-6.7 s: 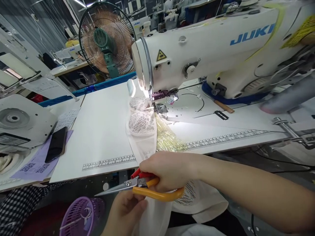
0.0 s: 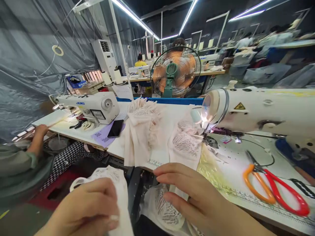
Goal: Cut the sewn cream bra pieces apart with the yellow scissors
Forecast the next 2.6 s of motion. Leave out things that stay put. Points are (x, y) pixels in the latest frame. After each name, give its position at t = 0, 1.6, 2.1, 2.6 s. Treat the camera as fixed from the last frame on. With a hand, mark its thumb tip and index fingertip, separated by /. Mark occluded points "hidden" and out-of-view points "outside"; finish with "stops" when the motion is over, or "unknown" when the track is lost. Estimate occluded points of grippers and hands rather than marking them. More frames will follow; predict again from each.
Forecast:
cream lace bra piece: (116, 200) (217, 227) (222, 227) (209, 218)
left hand: (128, 219)/(130, 230) (185, 215)/(185, 202) (183, 208)/(184, 207) (162, 202)/(162, 209)

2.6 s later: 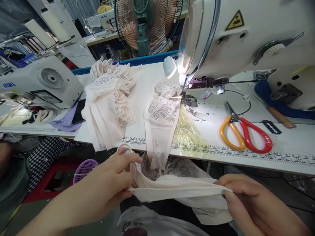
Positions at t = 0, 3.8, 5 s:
cream lace bra piece: (177, 190) (170, 187) (141, 191)
left hand: (124, 190)/(123, 200) (157, 195)/(154, 200) (128, 183)/(130, 185)
right hand: (227, 200)/(224, 195) (188, 205)/(188, 175) unknown

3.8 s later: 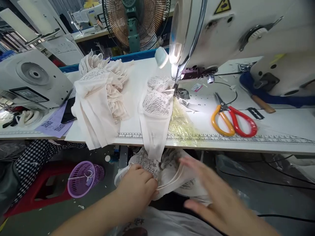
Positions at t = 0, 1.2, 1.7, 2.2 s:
cream lace bra piece: (167, 178) (139, 185) (138, 186) (165, 191)
left hand: (156, 187)/(153, 193) (125, 178)/(127, 180) (129, 179)/(127, 178) (154, 180)/(156, 182)

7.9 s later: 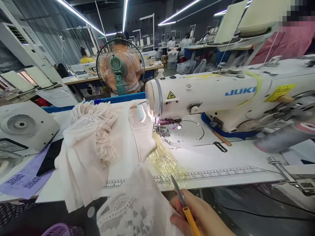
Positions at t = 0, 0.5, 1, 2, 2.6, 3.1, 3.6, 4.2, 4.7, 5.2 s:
yellow and red handled scissors: (187, 211) (171, 220) (155, 229) (158, 228) (150, 227) (150, 233) outside outside outside outside
cream lace bra piece: (138, 206) outside outside outside outside outside outside outside outside outside

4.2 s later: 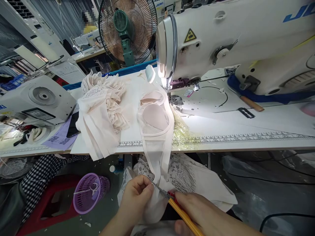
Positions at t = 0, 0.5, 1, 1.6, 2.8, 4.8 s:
yellow and red handled scissors: (175, 202) (185, 187) (177, 187) (170, 187) (220, 186) hidden
cream lace bra piece: (167, 193) (168, 200) (169, 190) (173, 179) (185, 193) (173, 190)
left hand: (157, 185)/(150, 191) (161, 189)/(158, 184) (140, 182)/(144, 184) (159, 193)/(165, 194) (177, 178)/(179, 174) (174, 174)/(173, 179)
right hand: (172, 224)/(182, 215) (170, 195)/(178, 185) unknown

